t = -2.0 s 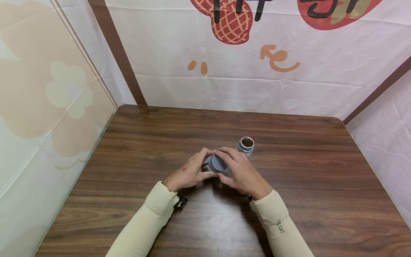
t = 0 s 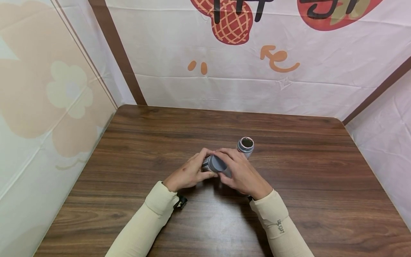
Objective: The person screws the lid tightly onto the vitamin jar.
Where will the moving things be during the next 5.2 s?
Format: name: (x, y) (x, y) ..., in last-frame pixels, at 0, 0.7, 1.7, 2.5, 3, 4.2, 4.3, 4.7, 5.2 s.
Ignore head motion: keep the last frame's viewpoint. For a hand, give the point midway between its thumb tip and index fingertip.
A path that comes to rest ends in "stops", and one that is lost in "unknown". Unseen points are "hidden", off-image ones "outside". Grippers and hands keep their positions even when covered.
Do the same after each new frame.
vitamin jar with white and orange label: (207, 165) (207, 165) (209, 166) (212, 164) (208, 164) (192, 155) (191, 153) (188, 149) (187, 147)
gray screw lid: (217, 163) (218, 163) (220, 163) (222, 161) (211, 155) (191, 143) (190, 141) (187, 137) (185, 135)
left hand: (208, 165) (208, 165) (209, 164) (210, 163) (202, 160) (182, 148) (181, 146) (176, 142) (175, 141)
right hand: (208, 163) (208, 163) (211, 163) (214, 160) (209, 163) (190, 160) (189, 159) (185, 157) (184, 156)

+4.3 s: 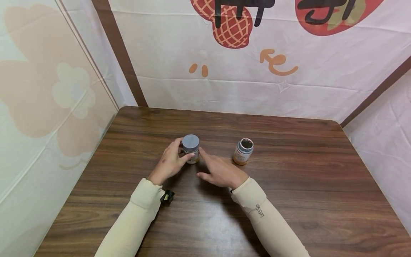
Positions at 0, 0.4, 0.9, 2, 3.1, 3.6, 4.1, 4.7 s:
left hand: (182, 147) (177, 143) (176, 142) (204, 155) (232, 147) (239, 146) (236, 150) (231, 153)
right hand: (190, 160) (185, 157) (184, 156) (214, 180) (235, 187) (234, 188) (233, 187) (233, 182)

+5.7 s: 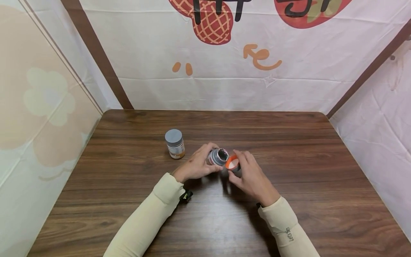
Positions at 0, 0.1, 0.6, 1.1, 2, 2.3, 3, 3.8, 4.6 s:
gray screw lid with orange interior: (234, 164) (234, 163) (233, 160) (228, 160) (225, 160) stops
right hand: (223, 162) (224, 160) (223, 159) (220, 161) (216, 159) (216, 158) (213, 159) stops

